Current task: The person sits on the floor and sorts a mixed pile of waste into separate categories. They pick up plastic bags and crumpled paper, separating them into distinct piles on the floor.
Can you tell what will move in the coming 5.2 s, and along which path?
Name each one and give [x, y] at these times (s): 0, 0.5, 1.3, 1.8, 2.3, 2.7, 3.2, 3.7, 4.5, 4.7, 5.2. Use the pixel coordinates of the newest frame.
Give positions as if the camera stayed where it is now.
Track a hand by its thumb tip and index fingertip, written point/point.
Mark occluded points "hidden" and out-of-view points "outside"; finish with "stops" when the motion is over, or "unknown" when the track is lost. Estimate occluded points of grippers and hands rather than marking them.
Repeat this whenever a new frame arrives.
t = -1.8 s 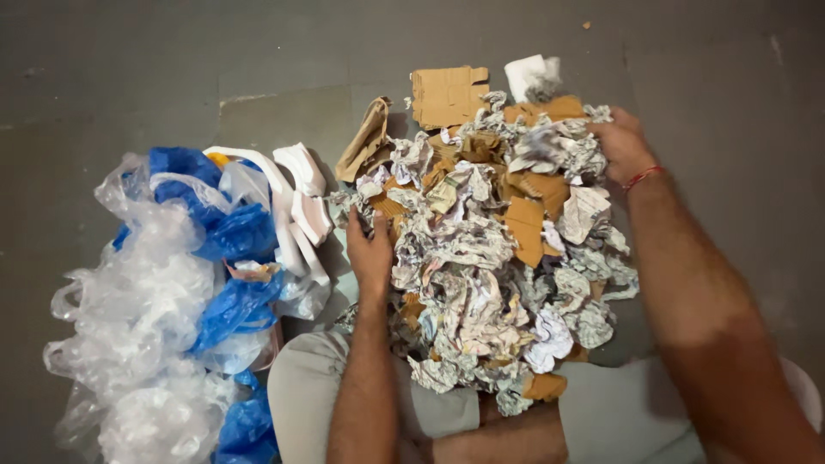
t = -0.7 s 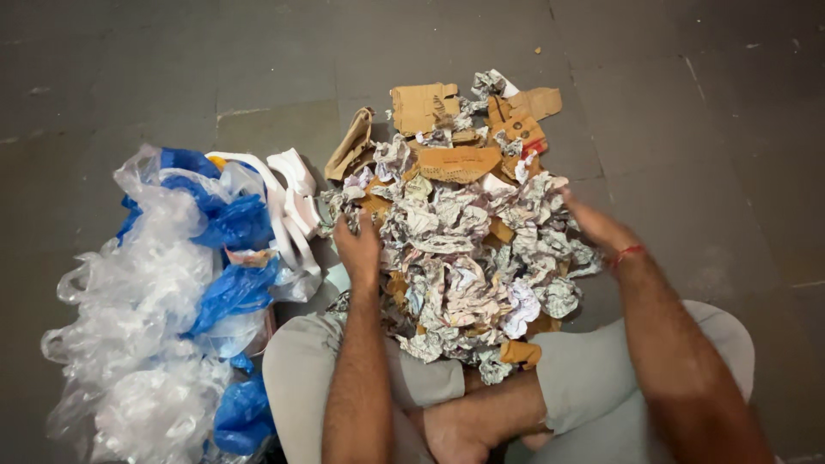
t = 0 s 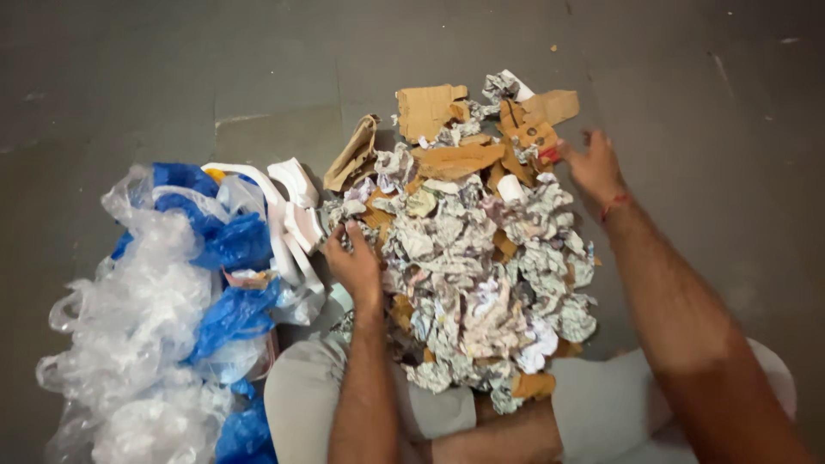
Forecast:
white square foam sheet: [517, 85] [527, 74] [522, 70] [538, 72] [539, 287] [548, 310] [482, 306] [174, 268] [193, 292] stops
left hand: [351, 223]/[341, 226] [346, 220]/[343, 221] [347, 217]/[339, 219] [334, 210]/[335, 206] [501, 291]/[494, 260] [502, 303]/[495, 269] [449, 299]/[444, 282] [189, 291]/[179, 297] [245, 315]/[200, 317] [367, 286]/[368, 275] [372, 265]/[348, 264]
right hand: [563, 141]/[586, 132] [537, 95]/[552, 93] [533, 92]/[553, 72] [557, 107]/[567, 100] [554, 310]/[576, 288] [561, 303]/[572, 292] [536, 325]/[549, 297] [531, 311]/[534, 285] [532, 308]/[532, 282] [525, 303]/[525, 280] [533, 263]/[543, 258]

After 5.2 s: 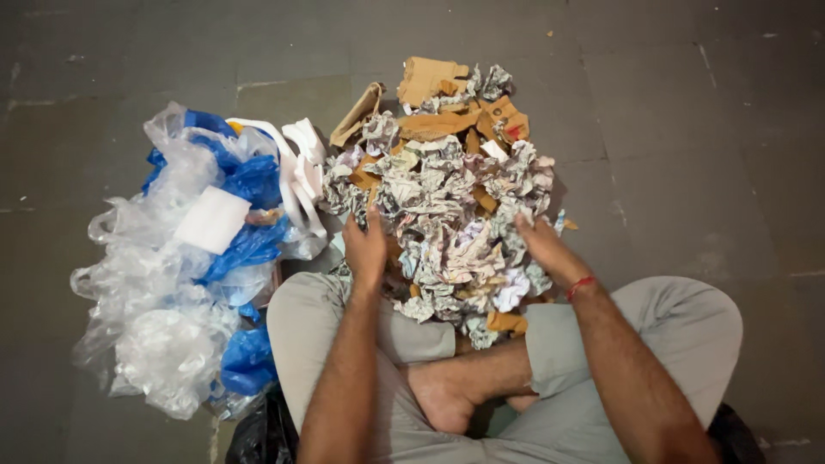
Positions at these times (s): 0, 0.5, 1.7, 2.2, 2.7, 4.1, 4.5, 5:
flattened cardboard box with tabs: [432, 80] [432, 80] [477, 120] [490, 239] [478, 229] [657, 136] [658, 197] [658, 208]
left hand: [373, 207]/[351, 210] [356, 204]/[359, 207] [412, 204]/[398, 190] [465, 248]/[451, 233] [443, 235]/[449, 238] [459, 244]/[461, 229] [457, 243]/[459, 233] [480, 255]/[479, 248]
right hand: [521, 214]/[532, 216] [471, 127]/[483, 109] [518, 99]/[509, 96] [543, 242]/[540, 232] [529, 227]/[524, 223] [669, 167]/[678, 164] [643, 204]/[648, 198] [521, 196]/[549, 162]

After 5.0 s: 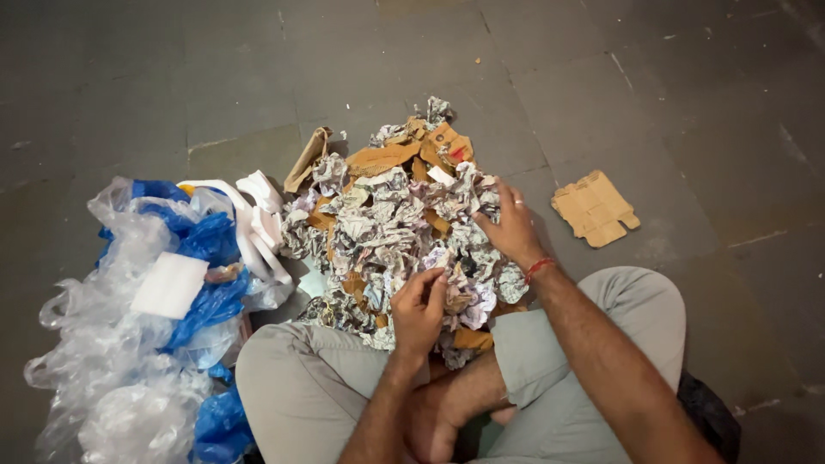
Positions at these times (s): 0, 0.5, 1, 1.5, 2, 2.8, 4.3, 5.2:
crumpled newspaper ball: [485, 196] [485, 197] [450, 252] [425, 273] [424, 280] [440, 281] [567, 193] [572, 196]
left hand: [442, 278]/[440, 271] [442, 276]/[442, 269] [456, 283]/[430, 243] [437, 274]/[439, 262] [405, 263]/[419, 255] [415, 278]/[443, 275] [426, 269]/[453, 271] [452, 286]/[432, 263]
right hand: [477, 214]/[497, 179] [484, 210]/[486, 203] [470, 257]/[467, 251] [447, 286]/[438, 265] [436, 300]/[418, 290] [433, 288]/[429, 286] [573, 207]/[577, 181] [481, 212]/[483, 205]

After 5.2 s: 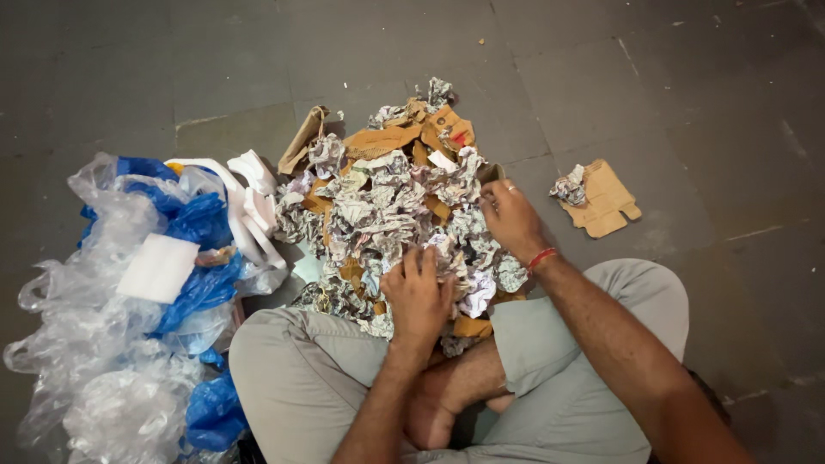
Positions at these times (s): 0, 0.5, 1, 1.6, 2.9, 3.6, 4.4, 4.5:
small crumpled pale paper scrap: [437, 245] [437, 256] [401, 260] [386, 204] hidden hidden hidden hidden
small brown cardboard piece: [437, 208] [437, 208] [451, 199] [549, 157] [617, 180] [617, 180] hidden hidden
large tapered orange cardboard piece: [382, 140] [382, 140] [382, 140] [382, 140] [483, 96] [665, 151] [652, 196] [652, 196]
creased cardboard strip: hidden hidden hidden hidden hidden [430, 123] [429, 101] [423, 94]
small white foam chunk: [442, 161] [442, 161] [442, 161] [442, 161] [442, 161] [442, 161] [438, 144] [441, 140]
left hand: [452, 277]/[432, 253] [422, 272]/[417, 260] [386, 270]/[388, 244] [398, 195]/[397, 199] [423, 109]/[428, 118] [424, 129]/[418, 131] [416, 105]/[411, 110] [412, 108]/[407, 113]
right hand: [482, 201]/[484, 194] [462, 237]/[442, 216] [474, 199]/[470, 188] [567, 171]/[568, 148] [551, 170]/[547, 146] [651, 171]/[642, 167] [597, 158]/[593, 164] [591, 160]/[586, 162]

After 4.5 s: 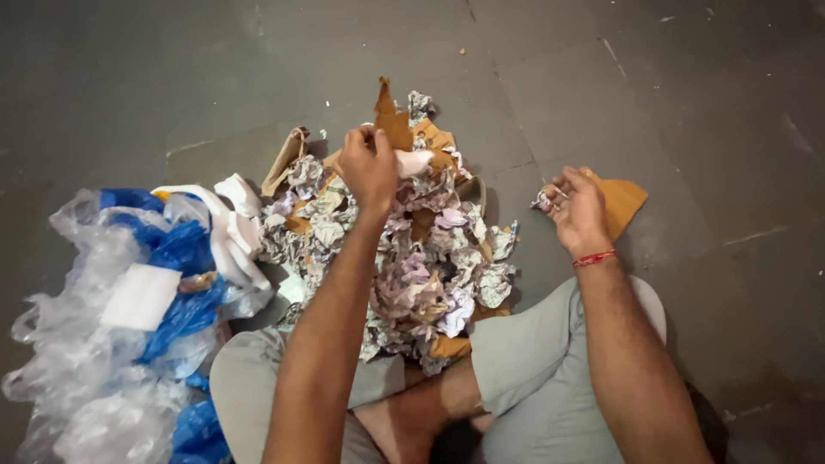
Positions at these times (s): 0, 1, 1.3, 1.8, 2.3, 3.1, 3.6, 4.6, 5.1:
creased cardboard strip: [392, 119] [594, 143] [600, 183] [605, 199] stops
torn orange cardboard scrap: [438, 160] [368, 249] [429, 231] [501, 205] [583, 209] [587, 223] stops
small white foam chunk: [412, 162] [436, 193] [436, 193] [436, 193] [432, 188] [391, 244] [289, 252] [219, 271] [188, 281]
left hand: [381, 133]/[377, 138] [349, 269]/[351, 267] [414, 255]/[417, 253] [484, 232]/[494, 215] [428, 203]/[417, 184] [395, 290]/[352, 243] [284, 259]/[267, 245] [191, 260]/[192, 261] [349, 247]/[329, 228]
right hand: [570, 172]/[566, 174] [608, 171]/[613, 160] [617, 185]/[614, 175] [519, 211]/[513, 198] [578, 196]/[594, 184] [418, 251]/[418, 228] [399, 274]/[397, 238] [417, 286]/[412, 277] [435, 268]/[431, 259]

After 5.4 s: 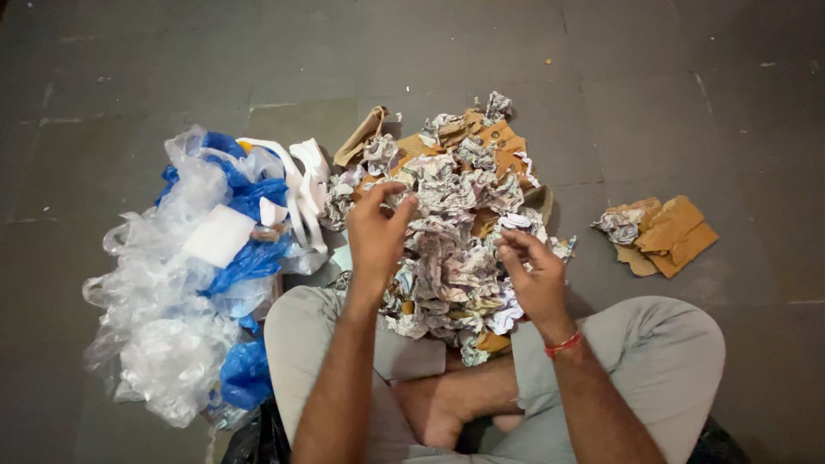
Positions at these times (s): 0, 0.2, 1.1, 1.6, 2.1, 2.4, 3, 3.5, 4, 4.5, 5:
crumpled newspaper ball: [432, 219] [464, 243] [506, 250] [617, 231] [610, 235] [648, 260] stops
crumpled newspaper wad: hidden hidden [524, 238] [524, 238] [524, 238] [524, 238] [515, 226] [478, 236] [474, 236] [486, 236] [470, 249]
left hand: [411, 204]/[404, 195] [450, 236]/[449, 230] [481, 241]/[498, 231] [509, 274]/[510, 256] [472, 271]/[477, 265] [472, 278]/[475, 269] [516, 249]/[493, 206] [467, 235]/[468, 217] [467, 217]/[475, 219] [501, 236]/[499, 224] [451, 219]/[476, 229]
right hand: [502, 247]/[502, 229] [485, 269]/[495, 232] [515, 260]/[501, 245] [612, 238]/[614, 216] [603, 225]/[609, 214] [520, 235]/[524, 208] [525, 227]/[521, 221] [496, 255]/[493, 234] [486, 257]/[491, 238] [514, 258]/[504, 249] [480, 270]/[474, 232]

